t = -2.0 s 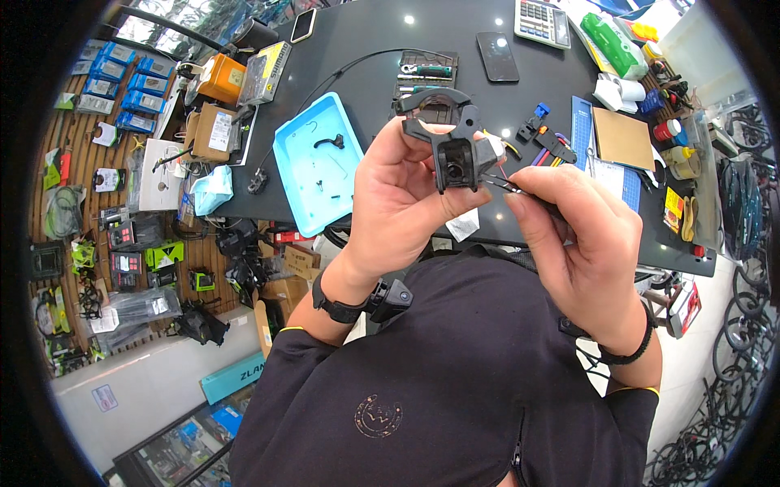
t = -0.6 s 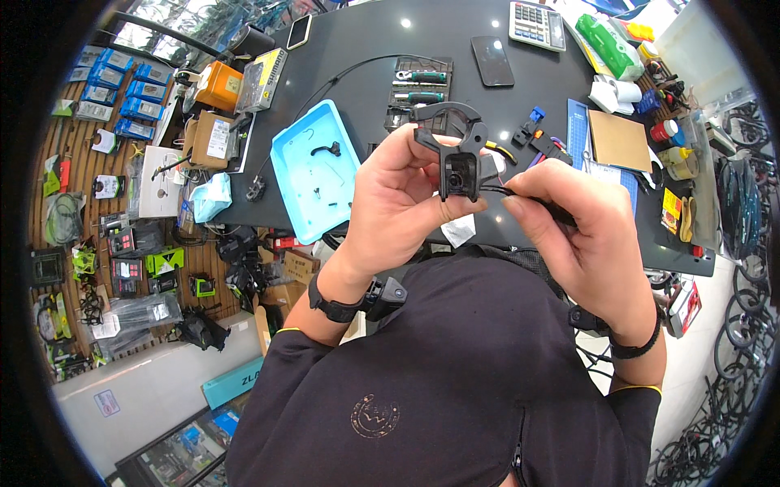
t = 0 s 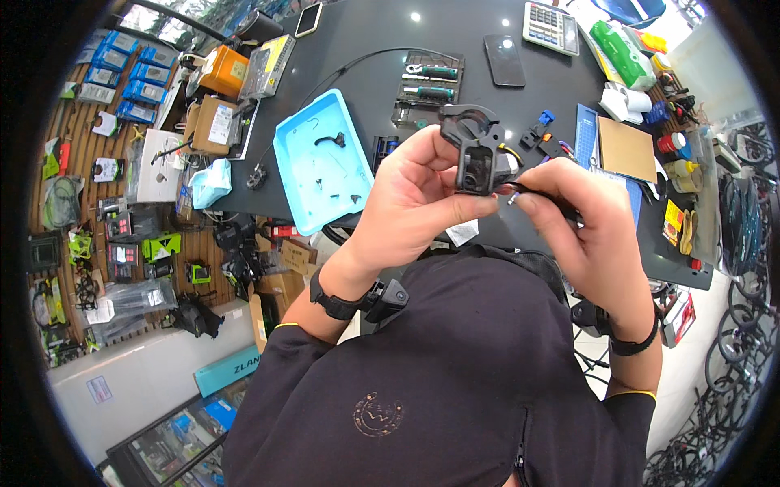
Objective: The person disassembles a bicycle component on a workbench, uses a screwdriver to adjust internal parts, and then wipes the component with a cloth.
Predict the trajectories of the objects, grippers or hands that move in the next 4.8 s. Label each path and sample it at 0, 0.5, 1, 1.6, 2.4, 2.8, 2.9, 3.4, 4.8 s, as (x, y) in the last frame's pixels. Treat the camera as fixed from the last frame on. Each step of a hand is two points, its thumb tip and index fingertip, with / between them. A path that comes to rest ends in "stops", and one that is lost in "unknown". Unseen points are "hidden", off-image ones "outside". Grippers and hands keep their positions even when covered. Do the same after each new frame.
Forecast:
black and silver brake lever body: (474, 152) (444, 202) (472, 186) (455, 178) stops
small metal screwdriver bit: (508, 186) (521, 158) (494, 141) (513, 172) (483, 182) (477, 191) (468, 201) (431, 177) (428, 74)
left hand: (490, 207)/(482, 153) (441, 223)/(436, 206) (465, 203)/(466, 198) (424, 168)/(417, 158) (443, 183)/(454, 180) (443, 196)/(455, 194) (448, 201)/(459, 199) (423, 184)/(426, 181) (419, 132)/(413, 98)
right hand: (523, 206)/(526, 192) (524, 162)/(524, 166) (500, 147)/(500, 147) (520, 180)/(519, 179) (508, 190)/(504, 175) (499, 197)/(493, 182) (496, 203)/(487, 189) (444, 181)/(444, 174) (437, 78)/(439, 73)

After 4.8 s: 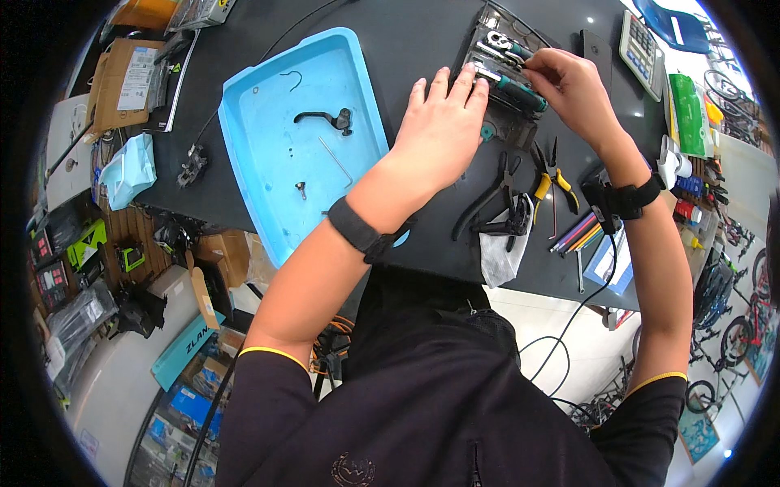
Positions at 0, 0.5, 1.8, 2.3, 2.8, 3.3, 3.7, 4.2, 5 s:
green socket set case with clear lid: (506, 80) (506, 80) (506, 80) (510, 81) (509, 76) (515, 84) (512, 82) (522, 83) (493, 76)
left hand: (470, 131)/(478, 81) (468, 141)/(473, 85) (478, 133)/(472, 80) (495, 91)/(499, 79) (488, 95)/(511, 69) (468, 149)/(496, 121) (464, 167)/(493, 124) (474, 166)/(505, 115) (492, 54)/(499, 25)
right hand: (530, 71)/(533, 65) (509, 68)/(511, 63) (559, 166)/(558, 141) (555, 283)/(559, 266) (535, 279)/(548, 272) stops

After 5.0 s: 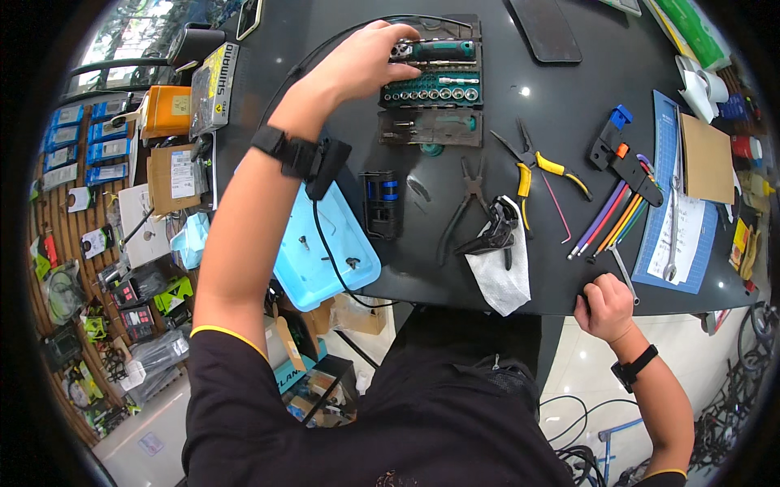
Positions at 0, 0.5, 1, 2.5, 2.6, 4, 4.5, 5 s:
black and silver brake lever body: (495, 230) (495, 230) (495, 230) (495, 230) (495, 230) (534, 454) outside outside
left hand: (413, 66)/(408, 34) (407, 32)/(408, 26) (417, 20)/(406, 19) (415, 37)/(403, 33) (413, 41)/(403, 34) (543, 483)/(536, 460) outside outside
right hand: (583, 296)/(589, 293) (584, 300)/(590, 297) (586, 306)/(592, 301) (584, 296)/(589, 292) (585, 297)/(589, 293) (571, 283)/(580, 280) (573, 279)/(580, 270) (580, 259)/(586, 249)

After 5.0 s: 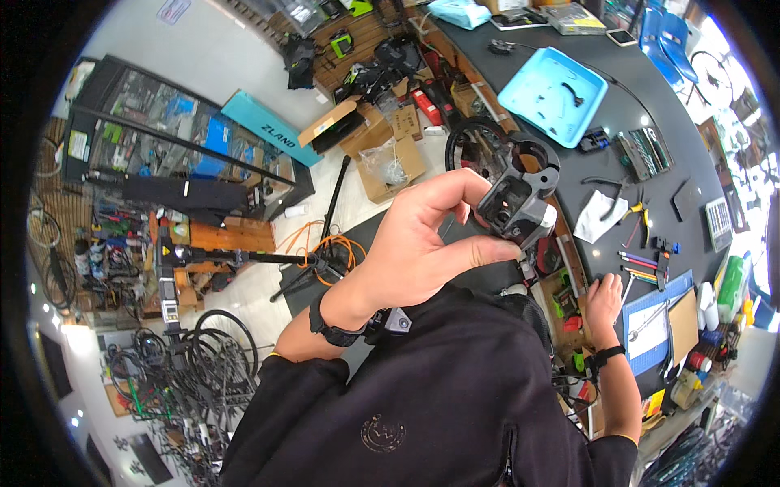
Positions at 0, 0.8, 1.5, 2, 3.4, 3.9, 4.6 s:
black and silver brake lever body: (519, 195) (283, 212) (346, 211) (385, 215) (373, 256) (258, 337) (244, 434)
left hand: (506, 258)/(506, 209) (283, 257)/(272, 219) (365, 277)/(334, 231) (423, 284)/(386, 252) (419, 310)/(380, 295) (275, 368)/(263, 334) (253, 443)/(240, 435)
right hand: (599, 282)/(606, 282) (571, 286)/(576, 280) (566, 287)/(569, 277) (564, 287)/(566, 279) (565, 289)/(566, 284) (566, 290)/(563, 286) (464, 264)/(471, 268)

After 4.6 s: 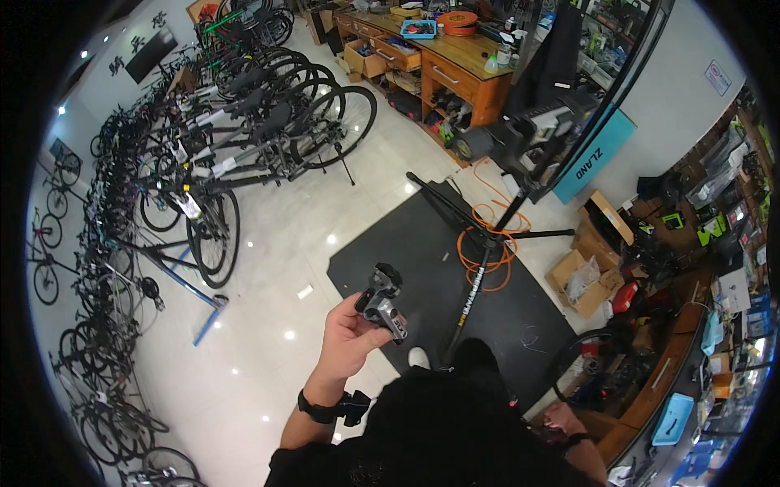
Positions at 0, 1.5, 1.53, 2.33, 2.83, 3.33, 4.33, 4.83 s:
black and silver brake lever body: (383, 302) (366, 14) (367, 14) (374, 3) (385, 12) (389, 15) (382, 25) (383, 23)
left hand: (384, 331)/(387, 303) (366, 18)/(368, 15) (367, 18)/(369, 15) (376, 5)/(376, 3) (386, 15)/(386, 13) (388, 17)/(390, 16) (379, 28)/(383, 25) (381, 25)/(385, 24)
right hand: (548, 405)/(549, 411) (419, 195)/(416, 198) (420, 193)/(418, 196) (438, 82)/(441, 84) (411, 48)/(415, 50) (408, 45)/(416, 45) (424, 46)/(429, 46) (402, 41)/(410, 35)

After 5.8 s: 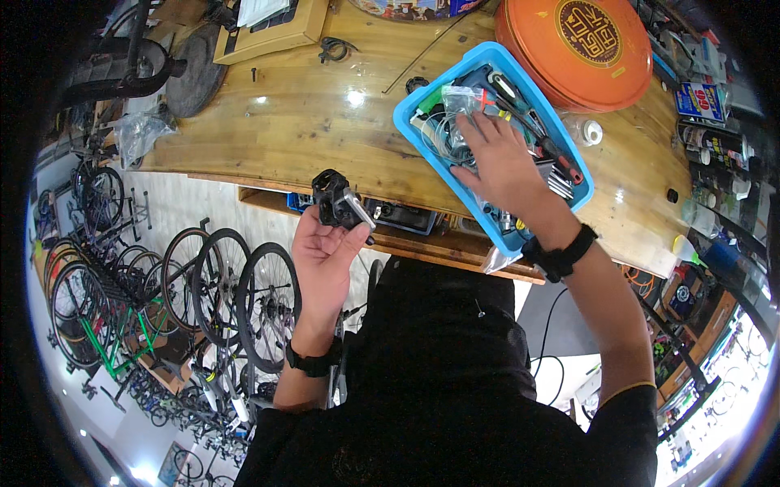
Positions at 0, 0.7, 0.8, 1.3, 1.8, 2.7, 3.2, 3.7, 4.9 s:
black and silver brake lever body: (340, 201) (346, 195) (342, 194) (335, 200) (345, 197) (342, 198) (346, 196) (358, 187) (640, 389)
small clear zip bag: (464, 112) (442, 130) (446, 126) (445, 133) (445, 133) (445, 133) (445, 133) (445, 133) hidden
left hand: (364, 230)/(346, 203) (370, 225)/(350, 199) (367, 224)/(348, 199) (360, 226)/(341, 205) (367, 224)/(349, 198) (363, 225)/(345, 200) (368, 221)/(350, 198) (381, 220)/(363, 194) (613, 427)/(656, 348)
right hand: (464, 166)/(465, 121) (447, 172)/(443, 139) (450, 169)/(449, 136) (531, 131)/(538, 126) (522, 127)/(526, 124) (533, 115)/(534, 107) (540, 114)/(539, 108) (518, 115)/(523, 110) (687, 453)/(697, 431)

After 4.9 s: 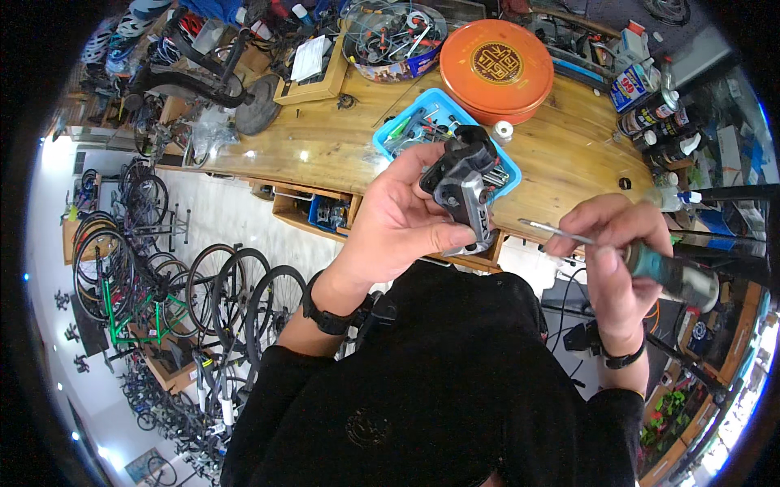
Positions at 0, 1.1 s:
black and silver brake lever body: (463, 183) (556, 225)
green and black handled screwdriver: (646, 262) (689, 389)
left hand: (469, 237)/(457, 149) (553, 283)/(543, 230)
right hand: (600, 253)/(603, 233) (609, 335)/(637, 325)

